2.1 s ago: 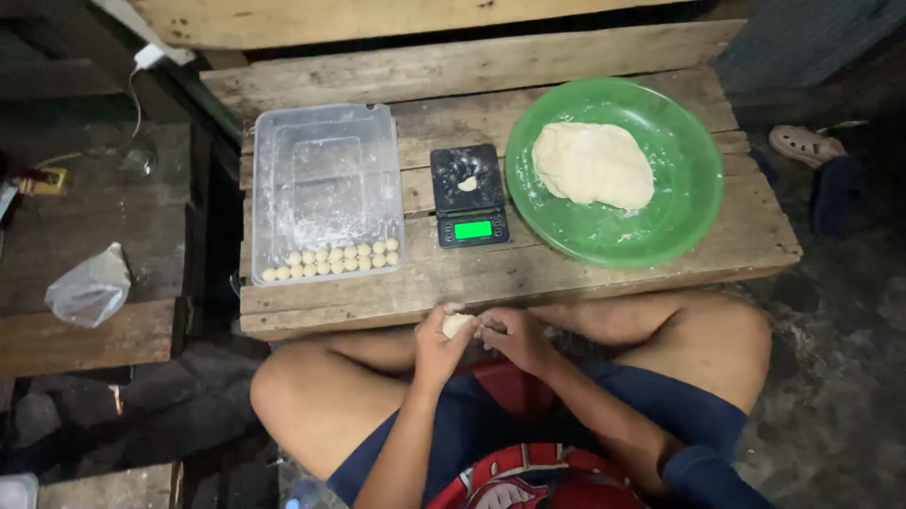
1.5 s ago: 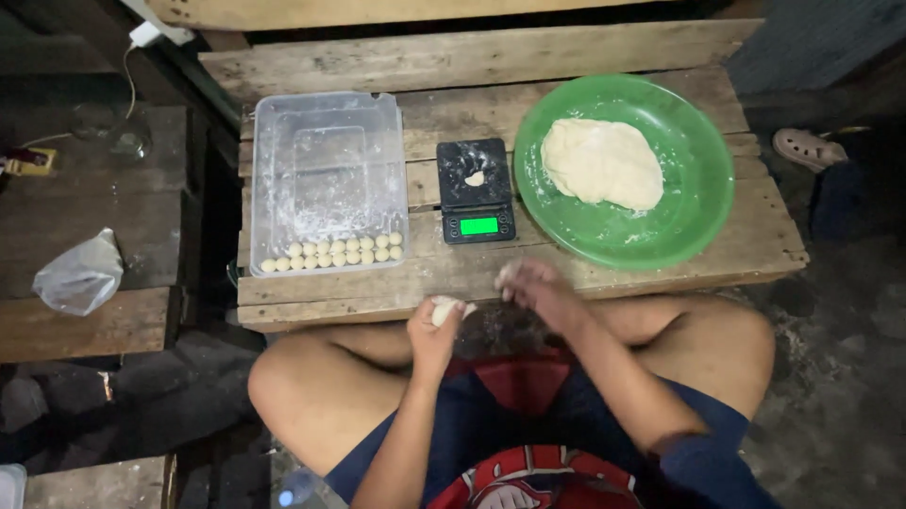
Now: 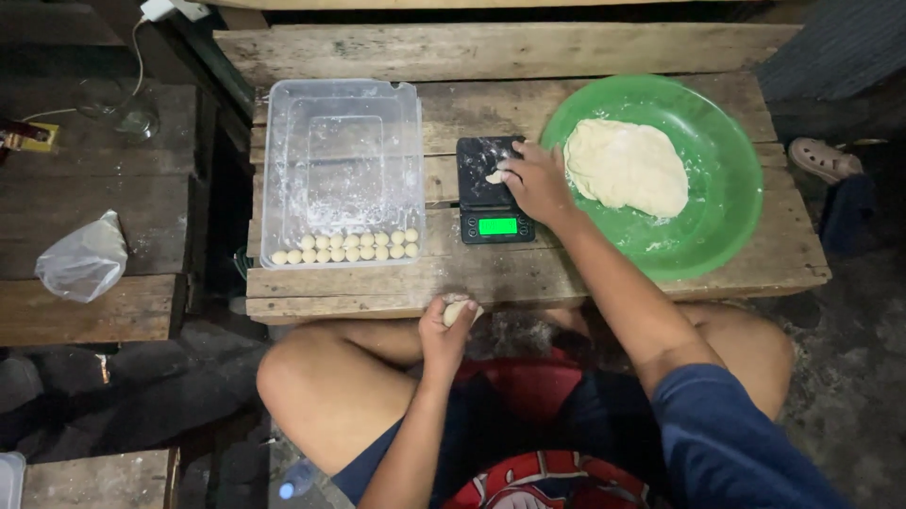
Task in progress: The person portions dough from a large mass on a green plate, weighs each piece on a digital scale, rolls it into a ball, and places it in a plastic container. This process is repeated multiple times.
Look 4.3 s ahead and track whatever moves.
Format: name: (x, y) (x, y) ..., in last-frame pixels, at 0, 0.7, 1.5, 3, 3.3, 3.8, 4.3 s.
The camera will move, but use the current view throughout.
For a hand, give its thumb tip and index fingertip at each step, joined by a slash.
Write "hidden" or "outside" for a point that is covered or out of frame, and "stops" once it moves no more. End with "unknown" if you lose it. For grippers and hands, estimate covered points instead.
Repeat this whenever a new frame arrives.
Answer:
hand-sized dough lump: (459, 311) (478, 324) (449, 305) (482, 319) (478, 325) (476, 316) (470, 315)
left hand: (473, 303)/(466, 304) (491, 313)/(485, 308) (463, 300)/(457, 304) (485, 315)/(478, 299) (492, 317)/(482, 315) (488, 307)/(475, 317) (479, 299)/(474, 308)
right hand: (502, 175)/(501, 168) (502, 328)/(506, 330) (537, 277)/(537, 266) (496, 311)/(485, 306) (490, 323)/(493, 317) (497, 311)/(494, 310) (504, 168)/(504, 173)

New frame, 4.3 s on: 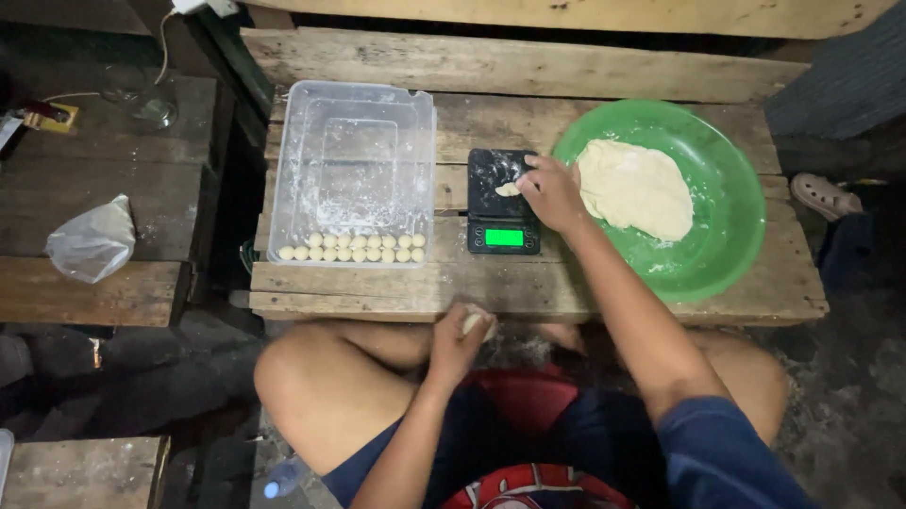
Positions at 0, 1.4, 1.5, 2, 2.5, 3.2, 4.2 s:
hand-sized dough lump: (476, 322) (518, 318) (521, 321) (547, 317) (481, 332) (464, 331) (449, 319)
left hand: (486, 308)/(480, 316) (571, 394)/(540, 312) (572, 395)/(544, 314) (515, 366)/(465, 287) (462, 314)/(482, 297) (478, 316)/(470, 310) (472, 310)/(454, 301)
right hand: (518, 180)/(517, 185) (555, 367)/(540, 316) (562, 336)/(535, 307) (554, 306)/(544, 303) (504, 344)/(508, 313) (501, 347)/(504, 343) (533, 200)/(532, 202)

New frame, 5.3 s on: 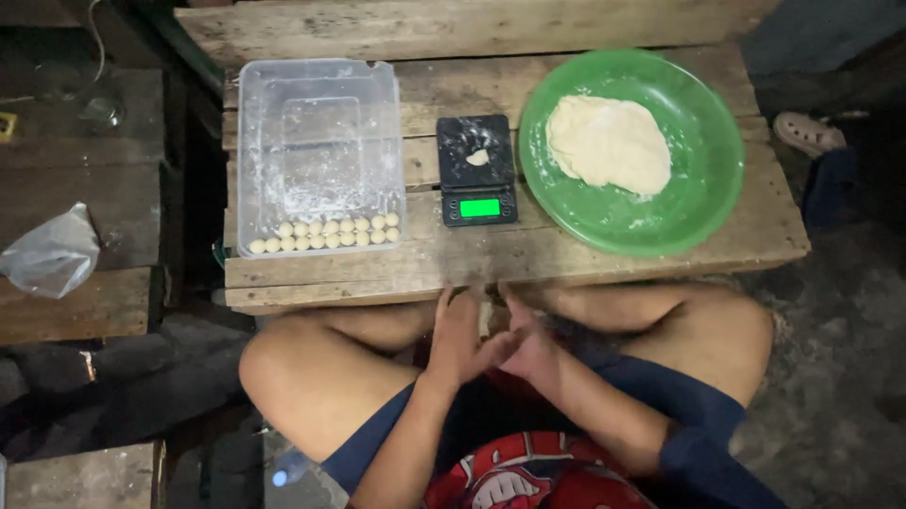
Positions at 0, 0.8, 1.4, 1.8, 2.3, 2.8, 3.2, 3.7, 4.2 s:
hand-sized dough lump: (486, 317) (487, 321) (488, 325) (482, 324) (437, 309) (446, 308) (469, 317) (499, 329) (497, 334)
left hand: (516, 331)/(487, 291) (485, 309)/(528, 272) (468, 301)/(487, 298) (497, 314)/(493, 310) (435, 294)/(440, 301) (422, 284)/(447, 288) (467, 302)/(475, 302) (488, 304)/(499, 295) (492, 313)/(492, 291)
right hand: (488, 275)/(480, 298) (484, 335)/(490, 296) (501, 326)/(497, 285) (493, 325)/(496, 321) (536, 269)/(535, 280) (528, 152)/(525, 160) (475, 363)/(467, 313) (547, 322)/(523, 291) (556, 313)/(531, 295)

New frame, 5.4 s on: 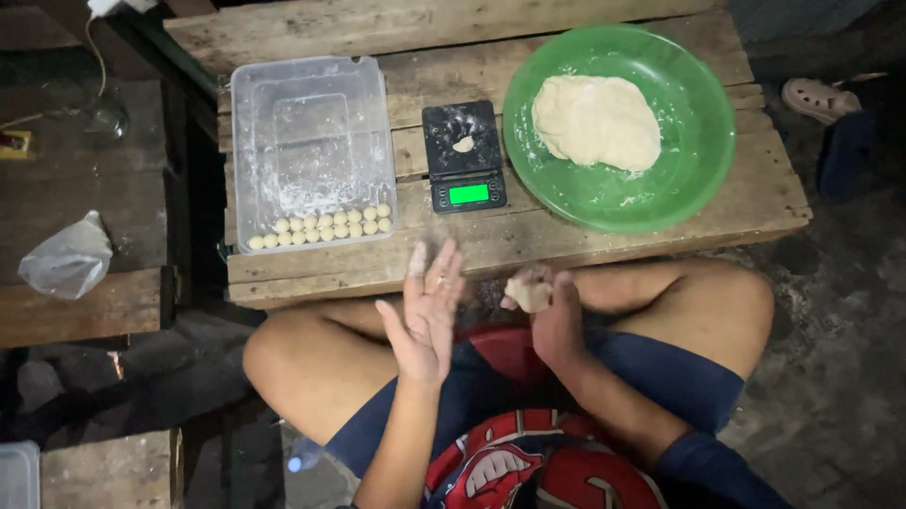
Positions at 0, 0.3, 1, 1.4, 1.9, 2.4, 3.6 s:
hand-sized dough lump: (528, 294) hidden hidden hidden (576, 200) (588, 192) (588, 192)
left hand: (373, 306)/(422, 243) (453, 295)/(490, 258) (535, 315)/(535, 284) (560, 324)/(547, 270) (484, 292)/(488, 298) (491, 294)/(486, 304) (432, 294)/(484, 266)
right hand: (567, 276)/(525, 268) (503, 324)/(538, 251) (551, 316)/(579, 257) (591, 313)/(590, 298) (565, 199)/(574, 176) (469, 155)/(476, 137) (459, 382)/(458, 326)

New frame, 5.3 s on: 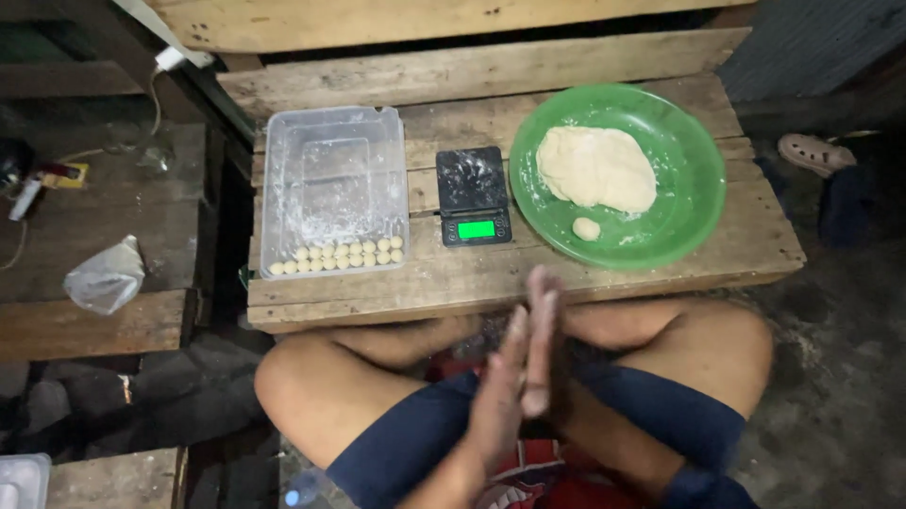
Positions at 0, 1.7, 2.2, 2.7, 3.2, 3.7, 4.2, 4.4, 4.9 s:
small dough piece: hidden hidden hidden hidden (457, 351) (285, 269) hidden hidden hidden
left hand: (502, 357)/(523, 317) (526, 327)/(511, 326) (506, 341)/(521, 320) (480, 416)/(490, 343) (447, 336)/(455, 334) (280, 268)/(278, 282) (283, 249)/(265, 229) (286, 253)/(271, 236) (285, 250)/(268, 236)
right hand: (537, 400)/(553, 302) (505, 390)/(505, 351) (516, 391)/(523, 340) (489, 359)/(514, 322) (488, 407)/(485, 328) (512, 341)/(523, 274) (509, 323)/(519, 276) (508, 321)/(517, 277) (508, 323)/(509, 286)

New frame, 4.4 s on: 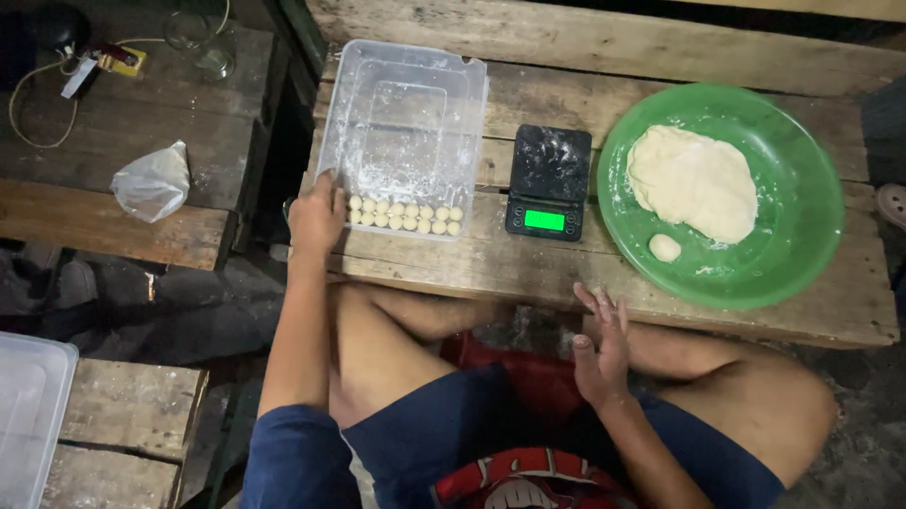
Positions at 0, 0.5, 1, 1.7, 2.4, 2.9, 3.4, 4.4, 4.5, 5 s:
hand-sized dough lump: (664, 247) (664, 247) (664, 247) (664, 247) (664, 247) (664, 243) (673, 243) (560, 327) (567, 325) (551, 328)
left hand: (342, 197)/(329, 174) (342, 194)/(327, 175) (331, 208)/(328, 193) (347, 228)/(343, 193) (447, 278)/(448, 285) (544, 292)/(552, 282) (565, 324)/(570, 313) (574, 338)/(570, 291) (551, 333)/(551, 284) (554, 332)/(550, 333)
right hand: (579, 333)/(596, 286) (577, 334)/(582, 293) (574, 330)/(584, 290) (576, 329)/(583, 292) (685, 266)/(711, 248) (654, 251)/(672, 236) (661, 253)/(677, 242) (569, 337)/(572, 313) (572, 337)/(577, 318) (562, 345)/(567, 313)

